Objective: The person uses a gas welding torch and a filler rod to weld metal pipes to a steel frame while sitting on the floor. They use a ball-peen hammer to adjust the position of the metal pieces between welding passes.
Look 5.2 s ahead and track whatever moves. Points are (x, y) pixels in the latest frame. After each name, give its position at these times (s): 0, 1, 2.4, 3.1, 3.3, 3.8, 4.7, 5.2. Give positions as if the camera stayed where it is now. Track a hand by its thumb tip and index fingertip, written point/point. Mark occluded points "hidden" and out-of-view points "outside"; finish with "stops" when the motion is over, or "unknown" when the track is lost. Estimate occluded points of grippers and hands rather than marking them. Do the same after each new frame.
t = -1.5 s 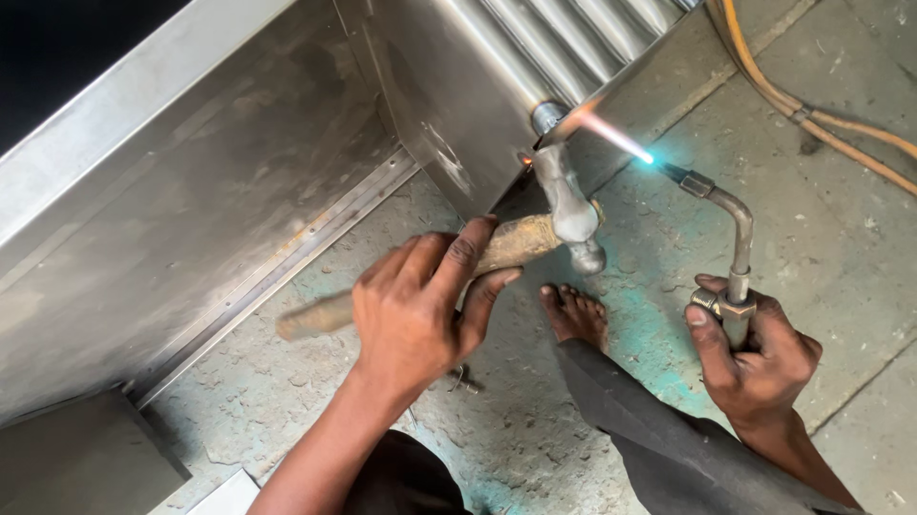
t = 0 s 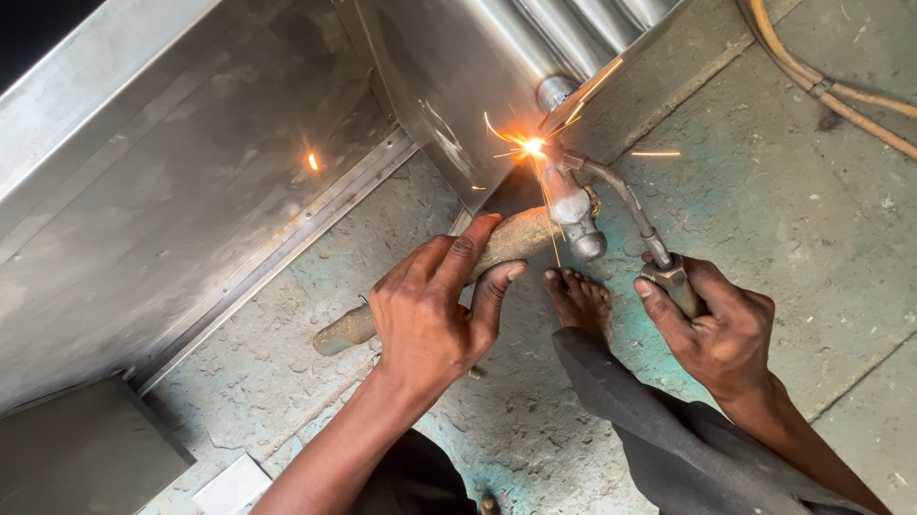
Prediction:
gas welding torch: (656, 250) (681, 259) (753, 278) (672, 265) (653, 263) (644, 265) (645, 259) (641, 253)
ball-peen hammer with wooden handle: (484, 255) (481, 259) (427, 422) stops
thin metal filler rod: hidden hidden hidden (395, 202) (445, 234) (455, 223) (450, 223) (448, 219)
left hand: (520, 267)/(490, 212) (518, 268)/(491, 218) (442, 357)/(458, 347) (361, 258)/(359, 253) (368, 281)/(353, 278) (412, 288)/(394, 271) stops
right hand: (646, 285)/(662, 267) (658, 292)/(673, 269) (700, 298)/(720, 289) (643, 296)/(658, 274) (630, 293)/(647, 270) (624, 295)/(644, 274) (625, 290)/(645, 272) (624, 287)/(643, 268)

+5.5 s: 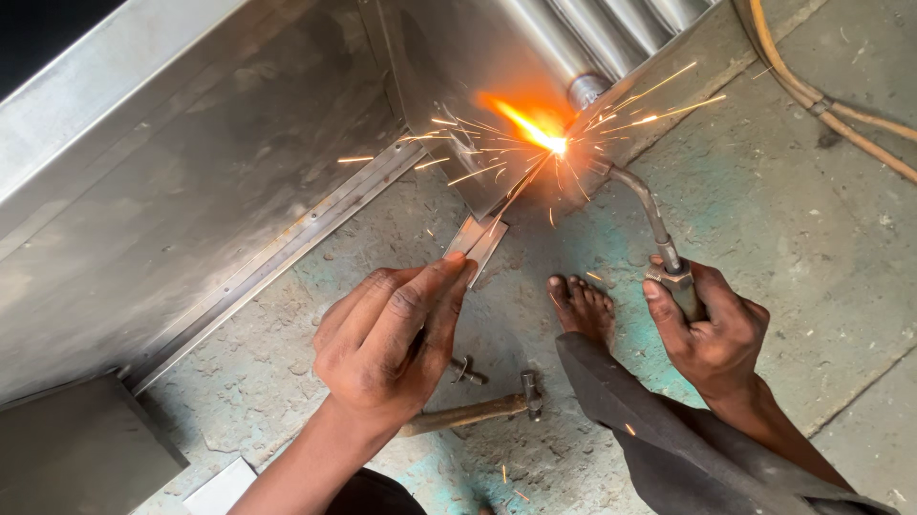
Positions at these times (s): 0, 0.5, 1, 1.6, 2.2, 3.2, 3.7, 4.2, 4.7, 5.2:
thin metal filler rod: (504, 207) (506, 206) (505, 205) (510, 199) (509, 200) (492, 223) (486, 208) (521, 194) stops
left hand: (466, 274)/(449, 254) (470, 271)/(451, 253) (467, 270)/(449, 254) (472, 270)/(453, 251) (474, 265)/(456, 245) (435, 269)/(409, 258) (422, 257)/(407, 254) (475, 253)/(455, 246) (480, 249)/(456, 244) (479, 247)/(459, 243)
right hand: (650, 284)/(669, 265) (652, 283)/(668, 266) (650, 286)/(668, 267) (651, 285)/(667, 266) (649, 283)/(662, 262) (654, 295)/(667, 270) (637, 297)/(647, 279) (643, 294)/(660, 267) stops

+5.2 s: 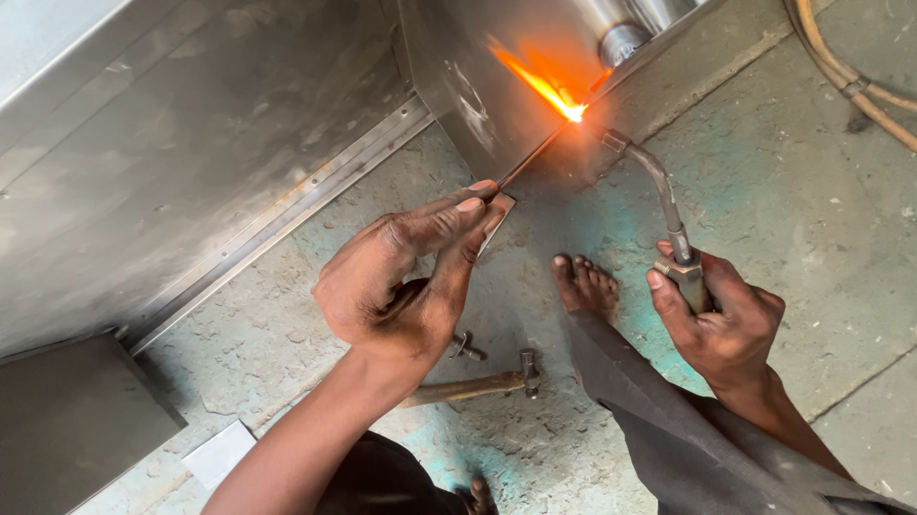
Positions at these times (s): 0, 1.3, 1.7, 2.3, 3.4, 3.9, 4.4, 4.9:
gas welding torch: (681, 245) (678, 244) (681, 244) (676, 248) (670, 242) outside outside outside
thin metal filler rod: (533, 154) (531, 155) (531, 155) (532, 158) (522, 156) (509, 132) (484, 85) (629, 6)
left hand: (490, 211)/(469, 206) (489, 206)/(469, 204) (494, 208)/(469, 207) (496, 210)/(472, 210) (467, 205)/(446, 198) (293, 242)/(269, 243) (413, 240)/(382, 204) (581, 96)/(520, 86)
right hand: (656, 274)/(675, 246) (656, 273)/(675, 246) (657, 275)/(676, 245) (651, 278)/(669, 253) (651, 276)/(668, 250) (915, 250)/outside (875, 75)/(889, 29) (865, 69)/(855, 35)

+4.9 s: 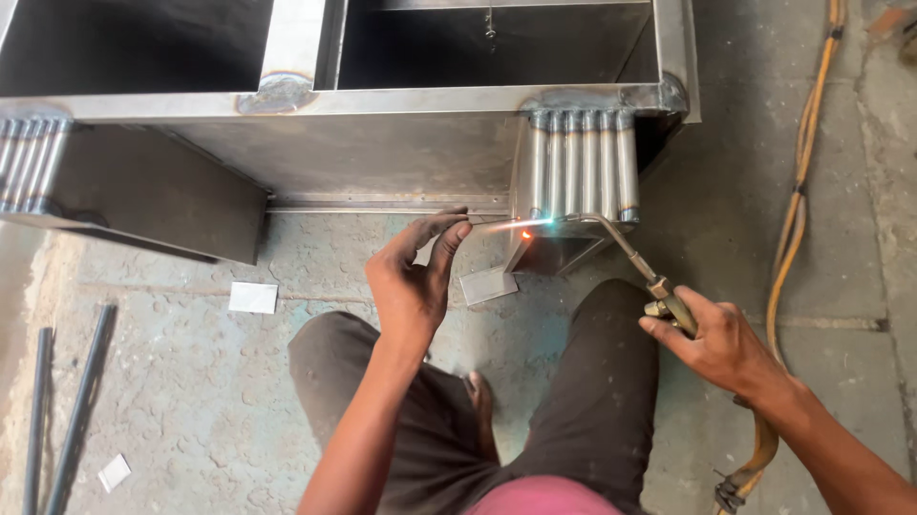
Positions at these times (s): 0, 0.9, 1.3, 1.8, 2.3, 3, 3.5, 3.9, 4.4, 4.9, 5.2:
gas welding torch: (648, 275) (635, 289) (626, 280) stops
left hand: (468, 226)/(461, 215) (469, 214)/(463, 209) (474, 212)/(467, 207) (479, 215)/(471, 209) (479, 217)/(472, 210) (476, 218)/(469, 210) (474, 219)/(466, 211) (470, 219)/(463, 212) (467, 219)/(460, 211) (466, 219)/(457, 216) (446, 214)/(440, 210)
right hand: (648, 319)/(665, 307) (633, 334)/(648, 322) (630, 323)/(645, 309) (633, 327)/(653, 307) (636, 329)/(655, 312) (635, 328)/(654, 309) (634, 328)/(651, 313) (632, 331)/(649, 305) (631, 326)/(653, 305) stops

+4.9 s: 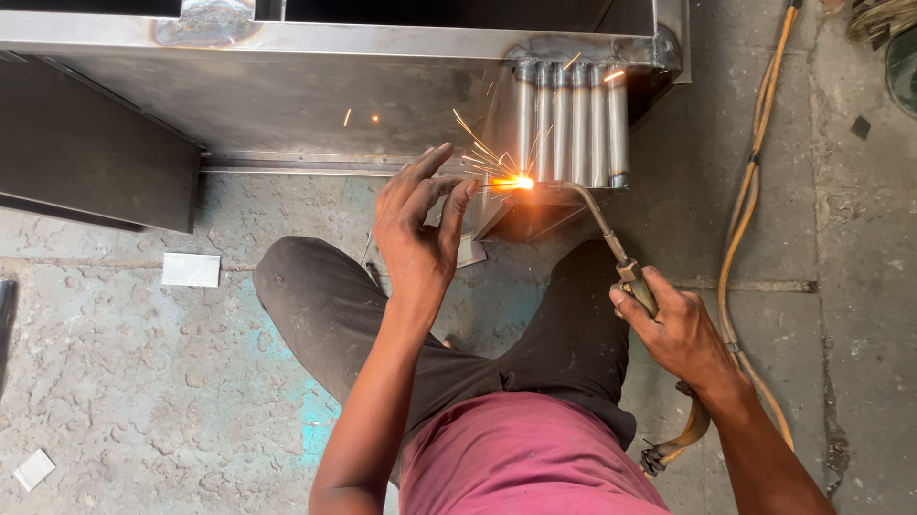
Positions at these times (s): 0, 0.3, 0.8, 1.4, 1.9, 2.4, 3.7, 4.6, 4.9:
gas welding torch: (619, 253) (620, 253) (804, 239) (808, 255) (852, 266) (864, 326) (840, 248) (620, 243) (623, 253)
thin metal filler rod: (497, 185) (491, 178) (184, 290) (224, 232) (369, 202) (458, 184) (296, 142) (467, 179) (440, 165)
left hand: (474, 185)/(462, 182) (455, 179)/(446, 174) (160, 327)/(195, 316) (205, 289)/(206, 263) (420, 177)/(443, 182) (423, 172)/(445, 183) (260, 176)/(262, 179) (438, 188)/(430, 177) (413, 174)/(408, 168)
right hand: (618, 297)/(634, 283) (622, 295)/(633, 283) (757, 273)/(758, 287) (740, 290)/(764, 287) (771, 301)/(789, 304) (801, 322)/(826, 319) (789, 280)/(793, 283) (618, 274)/(632, 263) (619, 288)/(637, 281)

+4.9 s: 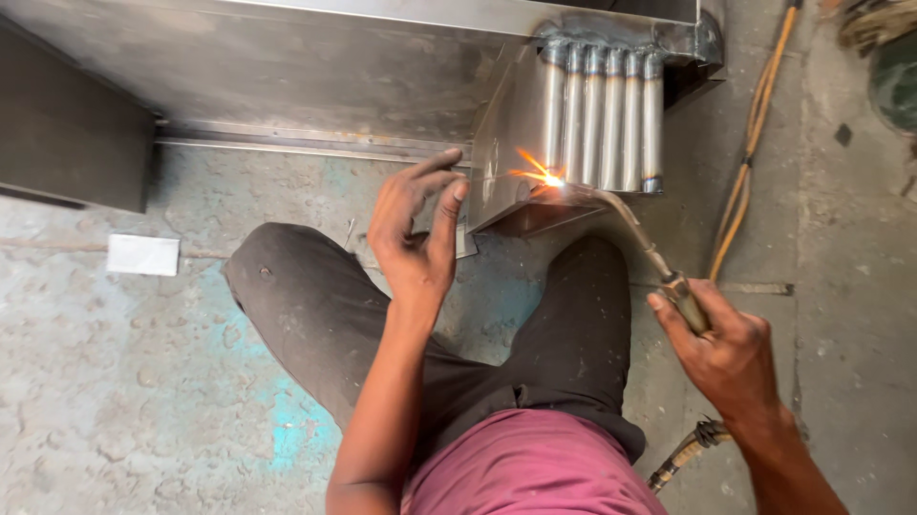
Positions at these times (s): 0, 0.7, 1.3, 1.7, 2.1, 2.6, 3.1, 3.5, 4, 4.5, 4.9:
gas welding torch: (661, 266) (662, 280) (667, 280) (669, 280) (671, 280) (665, 279) (664, 281) (659, 280) (778, 252) (761, 264) (673, 274)
thin metal filler rod: (499, 173) (486, 182) (479, 179) (478, 181) (475, 181) (475, 181) (475, 181) (470, 181) (290, 174) (416, 143) (666, 188)
left hand: (465, 183)/(457, 175) (452, 192)/(450, 181) (449, 190)/(447, 178) (448, 191)/(445, 182) (447, 191)/(445, 179) (448, 191)/(446, 180) (448, 191)/(446, 180) (439, 190)/(436, 179) (253, 219)/(240, 198) (370, 186)/(353, 170) (638, 194)/(646, 175)
right hand: (658, 302)/(674, 294) (647, 320)/(668, 315) (650, 322)/(674, 318) (651, 322)/(677, 317) (652, 322)/(677, 319) (648, 320)/(672, 318) (646, 321)/(670, 322) (643, 321)/(667, 314) (733, 283)/(733, 288) (725, 289)/(724, 295) (673, 305)/(680, 298)

